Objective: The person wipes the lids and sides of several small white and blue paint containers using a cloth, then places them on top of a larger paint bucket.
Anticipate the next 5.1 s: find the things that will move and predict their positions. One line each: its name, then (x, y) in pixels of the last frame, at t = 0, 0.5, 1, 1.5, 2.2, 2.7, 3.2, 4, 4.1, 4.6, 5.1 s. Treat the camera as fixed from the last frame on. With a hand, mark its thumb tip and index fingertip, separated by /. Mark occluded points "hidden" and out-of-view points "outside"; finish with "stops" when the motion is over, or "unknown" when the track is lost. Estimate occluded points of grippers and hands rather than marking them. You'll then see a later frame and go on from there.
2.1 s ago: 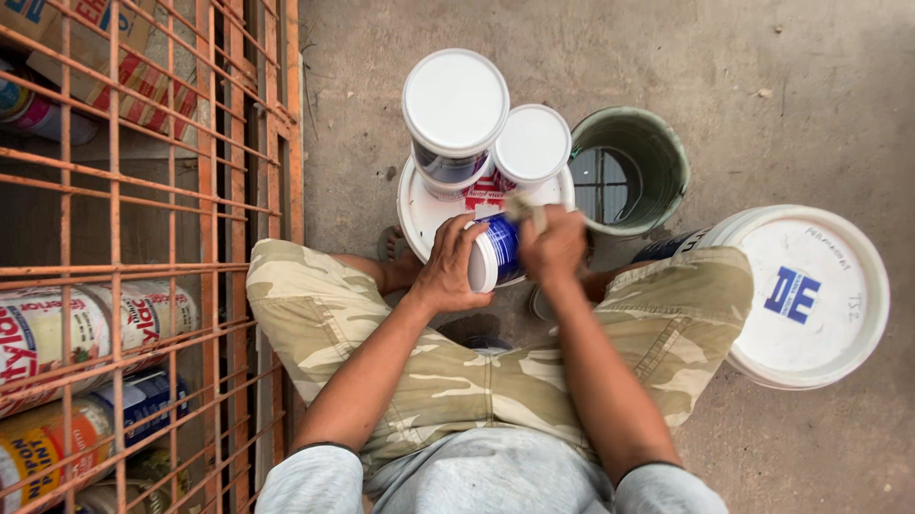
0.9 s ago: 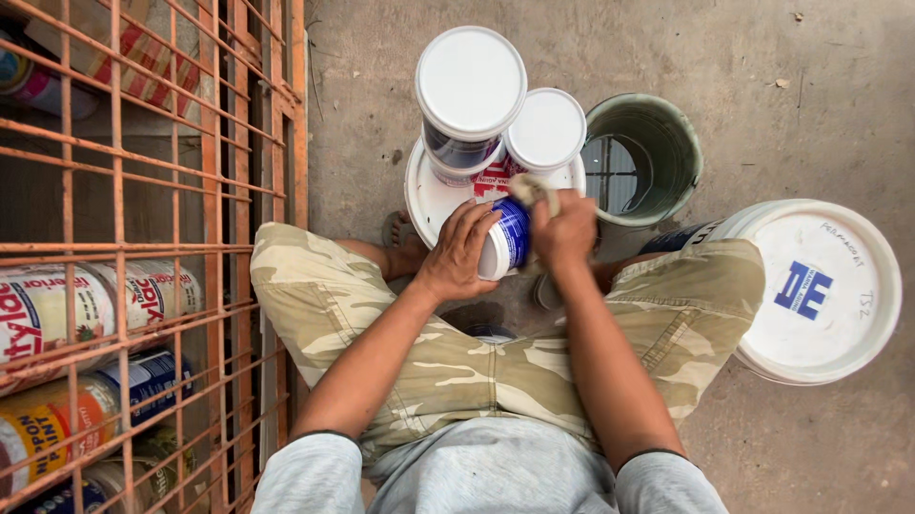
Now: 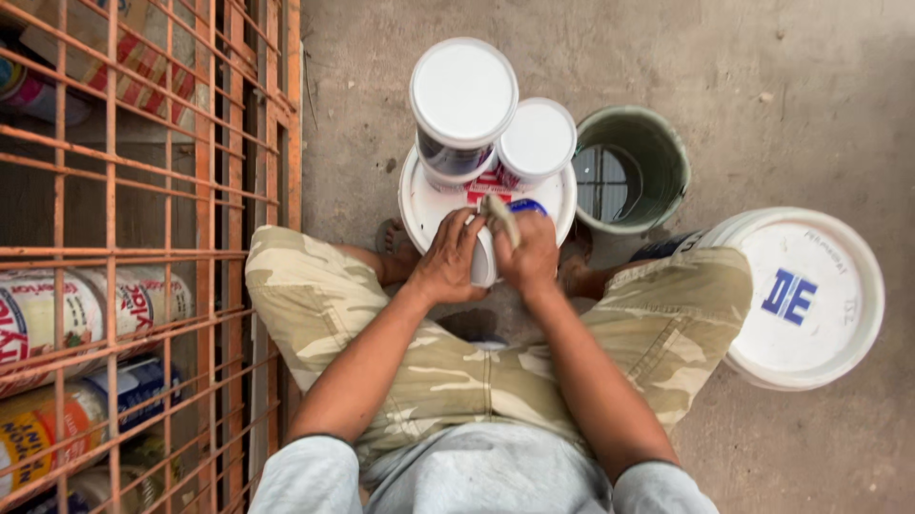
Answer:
beige wiping cloth: (500, 217) (543, 204) (495, 219) (550, 205) (544, 202) (502, 215) (539, 204) (510, 215) (507, 216) (496, 221) (544, 204)
left hand: (483, 285)/(485, 218) (512, 280)/(470, 202) (478, 287)/(480, 224) (512, 285)/(492, 205) (500, 292)/(492, 213) (494, 285)/(478, 207) (494, 294)/(493, 215) (495, 294)/(485, 213) (492, 291)/(483, 215) (486, 289)/(487, 225) (499, 297)/(492, 217)
right hand: (498, 228)/(507, 228) (543, 213)/(549, 219) (483, 230)/(498, 229) (551, 205)/(559, 217) (550, 197)/(559, 206) (510, 218)/(512, 223) (543, 204)/(550, 212) (509, 227)/(520, 221) (508, 224)/(521, 222) (491, 232)/(496, 228) (551, 201)/(557, 207)

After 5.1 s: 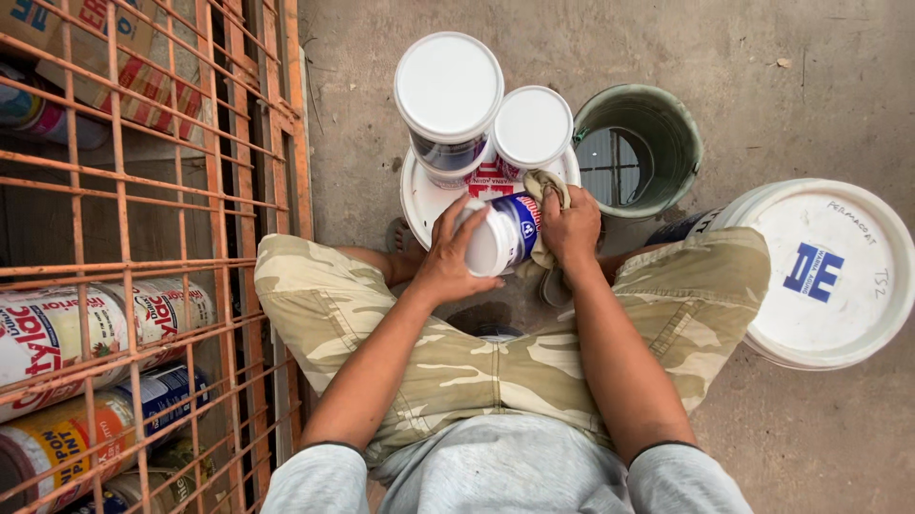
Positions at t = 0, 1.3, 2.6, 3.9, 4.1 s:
small white and blue paint container: (502, 236) (503, 228) (500, 206) stops
beige wiping cloth: (545, 193) (555, 200) (591, 220) (555, 205) (558, 206)
left hand: (500, 288)/(489, 208) (501, 272)/(488, 197) (587, 240)/(599, 219) (549, 255)/(551, 216) (549, 265)/(555, 213)
right hand: (551, 190)/(558, 196) (559, 195)/(576, 179) (596, 219)/(597, 211) (557, 205)/(566, 196) (564, 203)/(576, 189)

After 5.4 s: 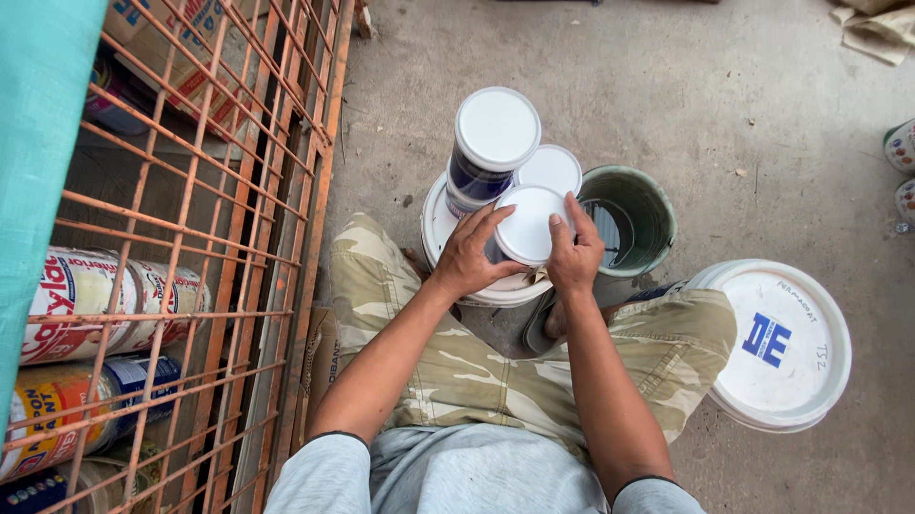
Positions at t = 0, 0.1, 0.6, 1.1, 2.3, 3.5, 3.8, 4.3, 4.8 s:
small white and blue paint container: (530, 228) (544, 220) (588, 169) (576, 150) (579, 137) (573, 144) stops
left hand: (528, 269)/(513, 205) (547, 264)/(533, 202) (589, 205)/(563, 165) (571, 187)/(562, 156) (569, 182)/(576, 137) outside outside outside outside
right hand: (555, 219)/(570, 195) (572, 213)/(589, 185) (623, 167)/(640, 140) (610, 159)/(626, 138) (606, 137)/(634, 123) outside outside outside outside

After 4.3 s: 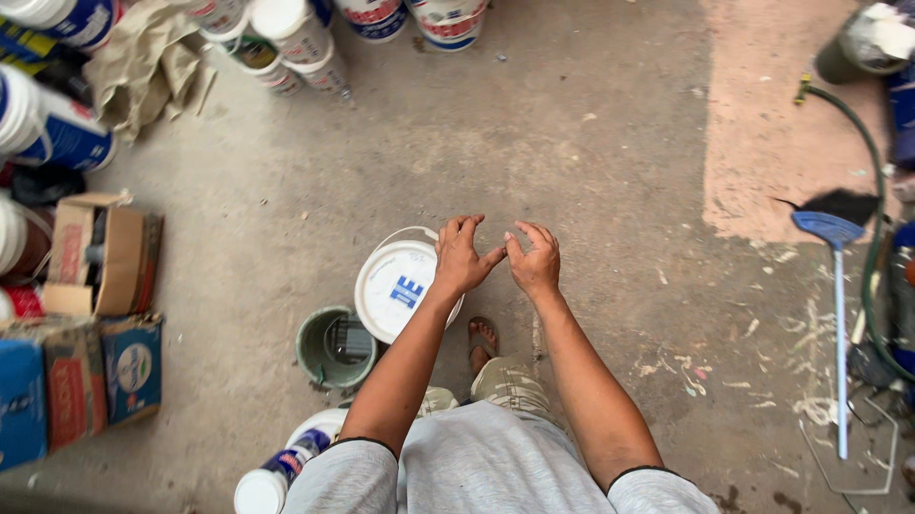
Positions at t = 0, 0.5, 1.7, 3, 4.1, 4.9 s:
left hand: (502, 252)/(483, 218) (510, 159)/(501, 123) (67, 56)/(50, 73) outside outside outside
right hand: (509, 235)/(515, 225) (522, 159)/(512, 163) (181, 126)/(191, 133) outside/(31, 501) outside outside

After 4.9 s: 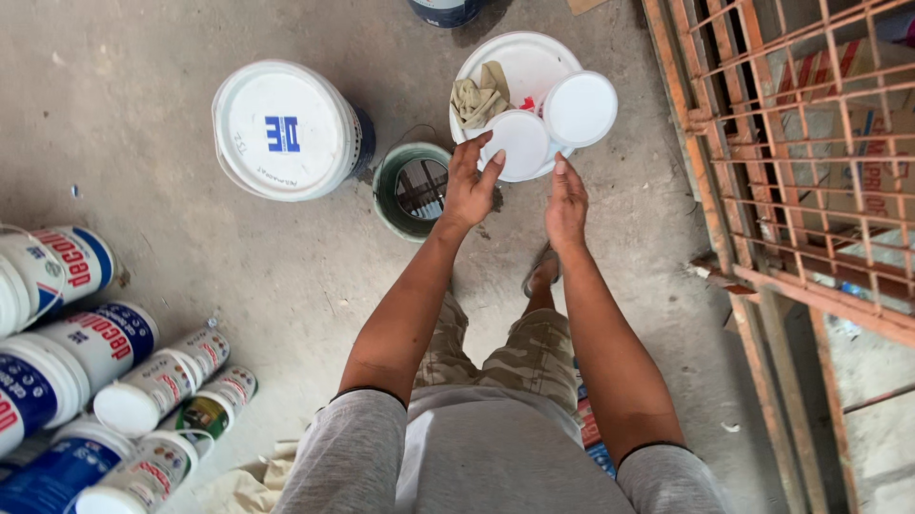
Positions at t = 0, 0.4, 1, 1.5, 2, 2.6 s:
small white and blue paint container: (515, 144) (515, 144) (520, 149) (514, 153) (535, 182) (789, 391)
left hand: (498, 155)/(490, 132) (467, 140)/(467, 113) (511, 129)/(515, 100) (504, 128)/(515, 108) (501, 169)/(516, 129) (904, 483)/outside
right hand: (562, 162)/(559, 153) (543, 174)/(554, 163) (524, 173)/(550, 165) (526, 166)/(552, 157) (555, 200)/(589, 179) (892, 500)/outside

